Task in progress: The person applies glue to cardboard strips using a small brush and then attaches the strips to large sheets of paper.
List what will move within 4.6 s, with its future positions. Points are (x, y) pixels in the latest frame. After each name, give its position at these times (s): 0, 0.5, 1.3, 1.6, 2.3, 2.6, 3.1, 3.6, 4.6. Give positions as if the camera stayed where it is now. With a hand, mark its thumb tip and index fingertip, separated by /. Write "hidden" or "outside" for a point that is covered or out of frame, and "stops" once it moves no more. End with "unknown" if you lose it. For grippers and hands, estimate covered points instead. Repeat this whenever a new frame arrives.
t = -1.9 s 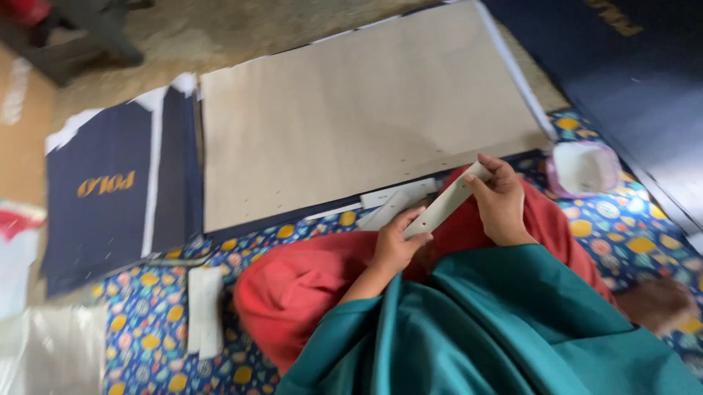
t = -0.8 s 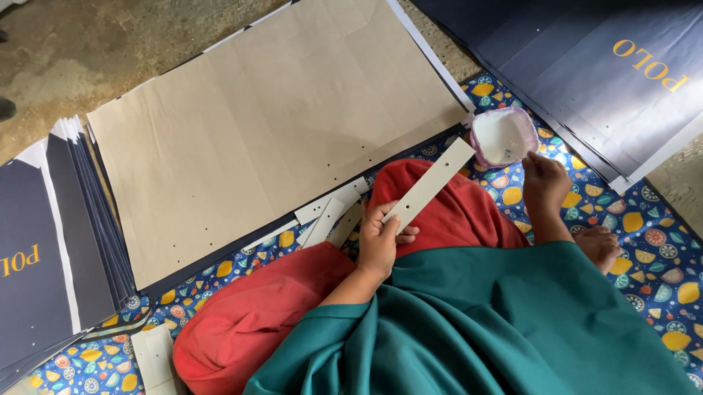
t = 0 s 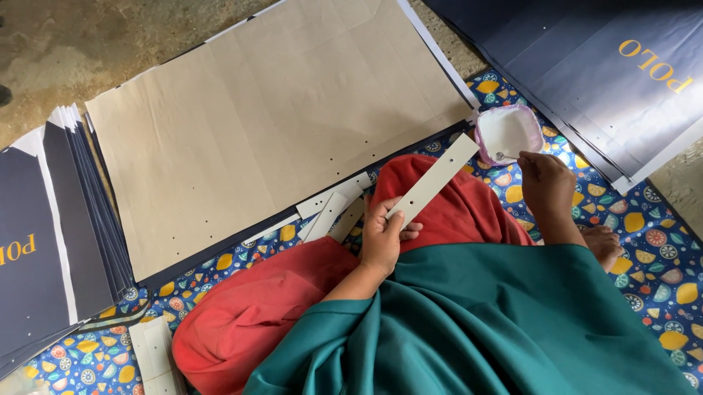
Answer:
small glue brush: (515, 158) (518, 159) (533, 165) (538, 167) (547, 172) (547, 170) (548, 166) (546, 164) (464, 184)
right hand: (523, 158)/(522, 155) (529, 158)/(529, 164) (558, 171)/(551, 174) (568, 171)/(559, 173) (574, 175)/(562, 182) (577, 173)/(565, 183) (576, 166)/(564, 181) (566, 163)/(566, 182) (496, 184)/(495, 189)

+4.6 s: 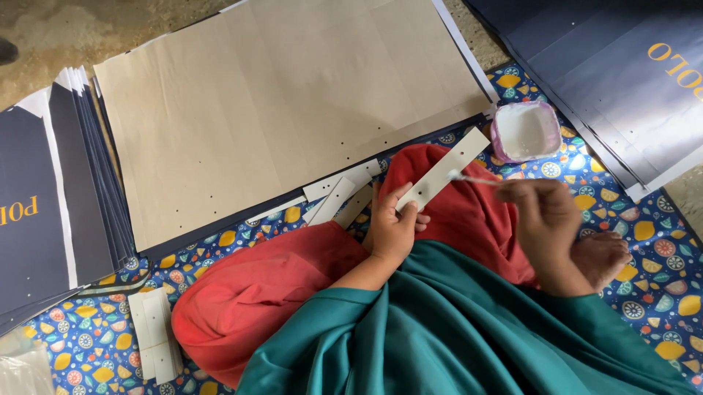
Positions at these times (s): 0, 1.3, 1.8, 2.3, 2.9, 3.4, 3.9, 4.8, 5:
white cardboard strip with holes: (443, 172) (440, 172) (437, 171) (436, 176) (436, 175) (438, 173) (438, 174) (433, 170) (337, 156)
small glue brush: (483, 181) (456, 195) (456, 199) (479, 169) (480, 170) (451, 192) (446, 190) (452, 190) (483, 169)
left hand: (413, 202)/(411, 183) (407, 206)/(407, 184) (405, 205)/(406, 185) (405, 206)/(408, 187) (404, 205)/(406, 187) (404, 205)/(406, 186) (405, 207)/(406, 186) (403, 201)/(404, 185) (335, 191)/(324, 182)
right hand: (517, 183)/(516, 188) (476, 201)/(476, 203) (472, 206)/(472, 206) (507, 171)/(508, 173) (505, 176)/(506, 175) (468, 197)/(469, 197) (462, 195)/(462, 196) (477, 197)/(479, 198) (521, 171)/(515, 177)

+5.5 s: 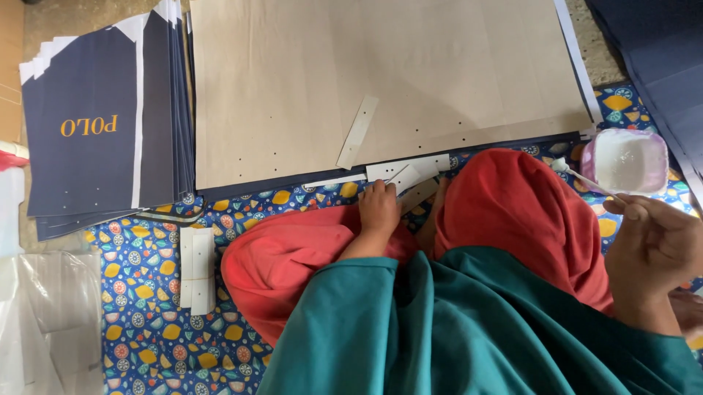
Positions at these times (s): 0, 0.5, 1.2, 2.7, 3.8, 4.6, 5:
white cardboard strip with holes: (395, 183) (390, 182) (392, 184) (492, 202) (497, 206) (490, 204) (490, 204)
small glue brush: (589, 182) (602, 187) (602, 195) (582, 199) (528, 202) (540, 207) (510, 213)
left hand: (399, 203)/(392, 190) (396, 205)/(397, 198) (389, 197)/(379, 185) (457, 224)/(456, 217) (454, 232)/(462, 206) (446, 226)/(454, 202) (444, 230)/(454, 204)
right hand: (630, 200)/(617, 200) (645, 202)/(633, 205) (642, 213)/(646, 208) (624, 212)/(618, 216) (539, 206)/(543, 207) (557, 216)/(563, 213) (519, 216)/(532, 226)

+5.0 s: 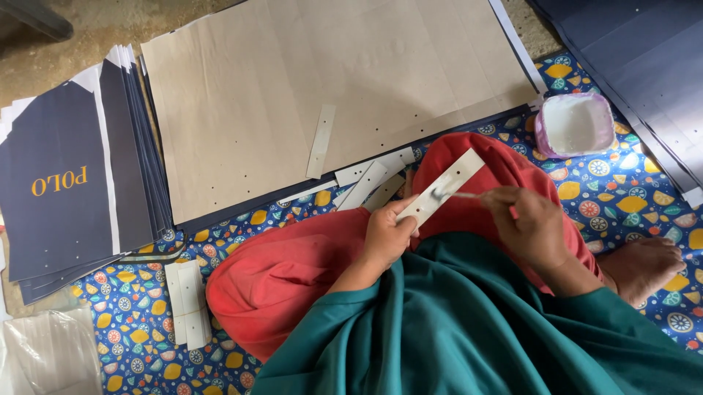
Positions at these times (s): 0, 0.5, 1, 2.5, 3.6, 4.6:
white cardboard strip with holes: (440, 190) (439, 191) (439, 190) (410, 165) (369, 152) (407, 140)
small glue brush: (465, 195) (480, 185) (471, 179) (544, 145) (588, 149) (588, 149)
left hand: (412, 222)/(419, 196) (410, 222)/(417, 195) (409, 224)/(417, 196) (395, 204)/(393, 180) (364, 168)/(360, 154) (380, 157)/(375, 146)
right hand: (480, 196)/(494, 203) (494, 186)/(501, 186) (483, 185)/(487, 183) (583, 151)/(573, 154) (410, 130)/(407, 110) (434, 117)/(435, 118)

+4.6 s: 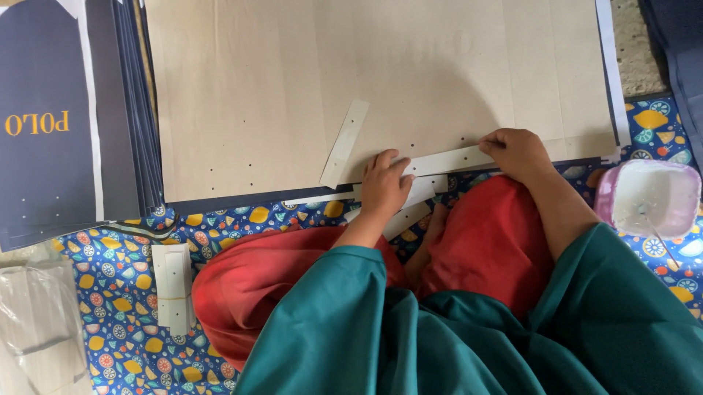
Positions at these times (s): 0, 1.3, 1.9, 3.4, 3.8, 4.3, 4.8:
left hand: (410, 175)/(407, 160) (410, 174)/(408, 158) (411, 174)/(408, 158) (424, 183)/(430, 155) (403, 192)/(406, 167) (411, 189)/(416, 166) (350, 182)/(326, 155)
right hand: (484, 143)/(485, 141) (479, 154)/(483, 146) (478, 155)/(484, 147) (464, 153)/(463, 157) (441, 175)/(446, 173) (464, 169)/(472, 166) (440, 163)/(446, 158)

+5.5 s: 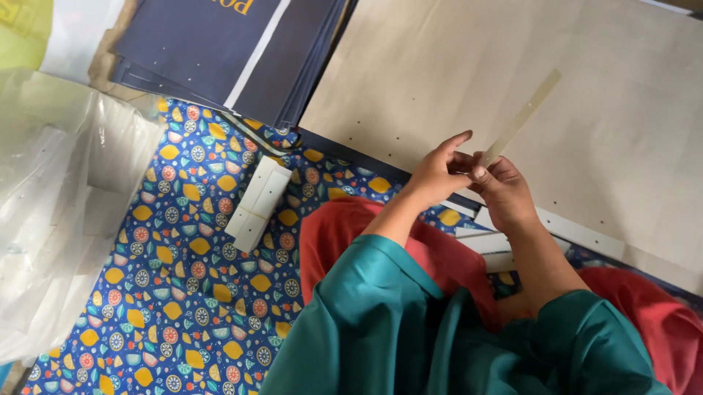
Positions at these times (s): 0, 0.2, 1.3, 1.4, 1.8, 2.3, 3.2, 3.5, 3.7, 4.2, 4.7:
white cardboard strip with holes: (518, 121) (417, 123) (375, 144) (377, 144) (373, 90) (375, 135) (376, 144) stops
left hand: (471, 175)/(469, 132) (331, 113)/(323, 100) (342, 131)/(334, 116) (359, 126)/(359, 99) (390, 103)/(364, 89) (347, 121)/(325, 117) (345, 135)/(333, 121) stops
right hand: (473, 165)/(474, 158) (426, 172)/(443, 155) (392, 166)/(403, 145) (396, 165)/(405, 143) (396, 130)/(430, 93) (400, 158)/(399, 138) (402, 159)/(404, 143) (406, 162)/(412, 153) stops

